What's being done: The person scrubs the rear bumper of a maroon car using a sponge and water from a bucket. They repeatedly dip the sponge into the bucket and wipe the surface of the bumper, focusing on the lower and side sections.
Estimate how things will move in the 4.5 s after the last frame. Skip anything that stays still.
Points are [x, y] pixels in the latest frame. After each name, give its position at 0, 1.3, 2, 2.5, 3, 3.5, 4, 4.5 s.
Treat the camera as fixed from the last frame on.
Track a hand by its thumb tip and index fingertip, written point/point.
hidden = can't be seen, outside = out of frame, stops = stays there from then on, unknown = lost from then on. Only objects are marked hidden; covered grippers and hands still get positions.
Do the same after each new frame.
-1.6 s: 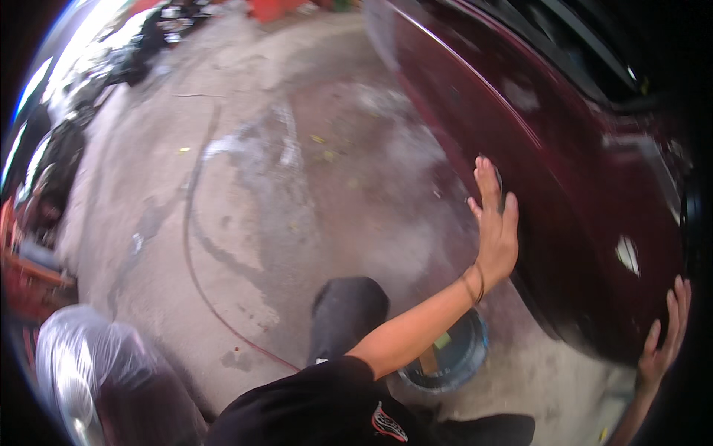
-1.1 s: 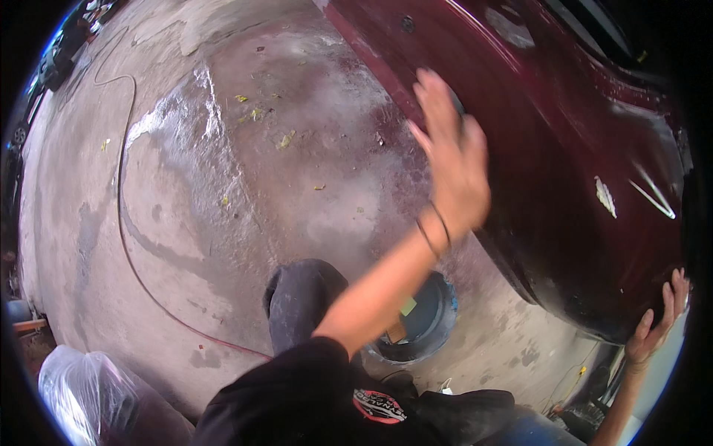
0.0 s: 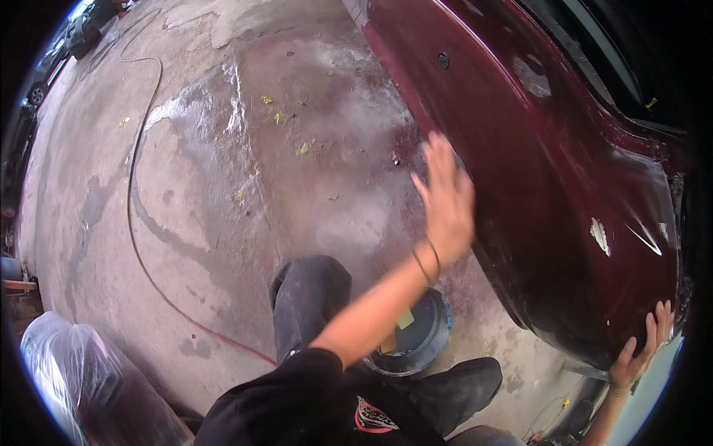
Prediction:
dark gray sanding pad: [455, 163] [521, 248] [462, 128] [455, 92] [501, 102] [481, 27] [461, 27] [442, 28]
left hand: [464, 181]/[443, 141] [533, 261]/[508, 213] [487, 148]/[453, 112] [481, 108]/[446, 68] [523, 132]/[493, 70] [495, 56]/[467, 10] [451, 4]/[444, 0] [473, 26]/[434, 15]
right hand: [641, 337]/[655, 312] [644, 321]/[654, 297] [645, 315]/[655, 293] [645, 319]/[654, 294] [643, 324]/[653, 299] [644, 323]/[655, 300] [642, 325]/[654, 306] [630, 323]/[645, 311]

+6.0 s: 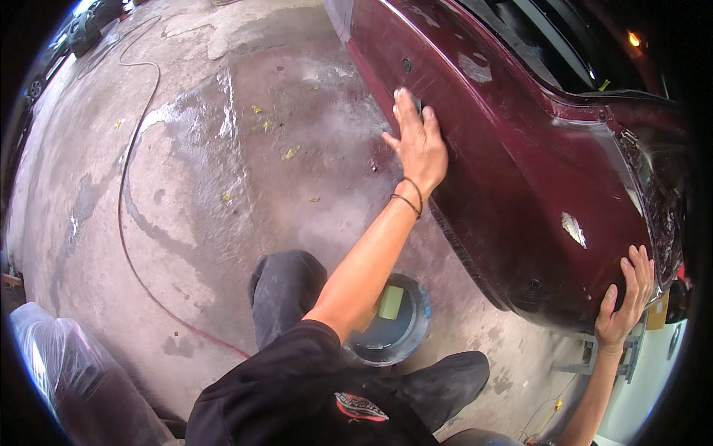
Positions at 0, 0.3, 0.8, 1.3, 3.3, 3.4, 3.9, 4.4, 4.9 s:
dark gray sanding pad: [416, 107] [433, 108] [415, 96] [396, 90] [467, 234] [473, 244] [497, 290] [380, 299] hidden
left hand: [434, 105]/[409, 83] [452, 128]/[425, 94] [418, 105]/[402, 76] [400, 108]/[404, 74] [468, 242]/[453, 208] [457, 225]/[445, 192] [501, 308]/[489, 280] [392, 308]/[381, 287] [374, 310]/[374, 301]

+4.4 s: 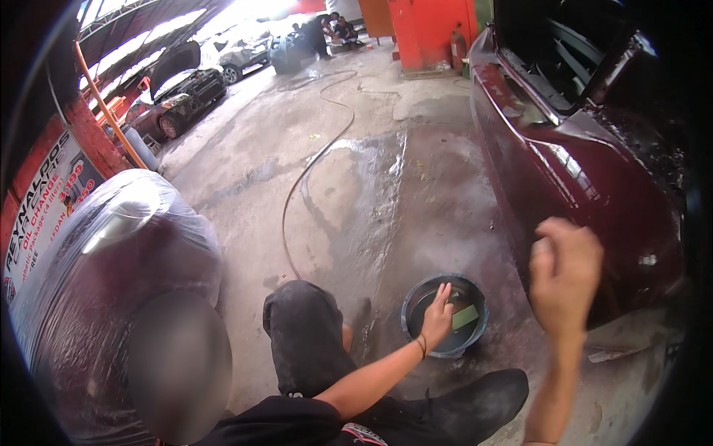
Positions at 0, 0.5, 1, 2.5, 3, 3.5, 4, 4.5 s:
dark gray sanding pad: [451, 295] hidden hidden [552, 182] [654, 207] [575, 180] [522, 169] [490, 164]
left hand: [456, 307]/[456, 288] [445, 319]/[449, 318] [440, 305]/[447, 319] [462, 300]/[473, 297] [465, 314]/[476, 311] [463, 313]/[472, 312] [456, 303]/[467, 296] [448, 289]/[469, 276]
right hand: [549, 250]/[554, 235] [430, 320]/[439, 319] [448, 297]/[452, 317] [532, 204]/[557, 177] [628, 203]/[660, 185] [615, 235]/[656, 222] [510, 189]/[531, 157] [494, 171]/[491, 146]

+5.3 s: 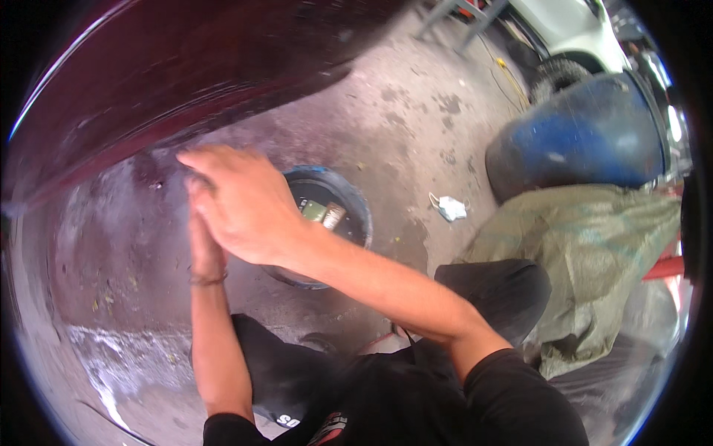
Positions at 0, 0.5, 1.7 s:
dark gray sanding pad: [198, 176] [278, 219] [239, 201]
left hand: [214, 191]/[222, 171] [279, 207]/[281, 203] [242, 206]/[241, 188]
right hand: [191, 188]/[183, 163] [296, 240]/[302, 215] [296, 241]/[296, 236]

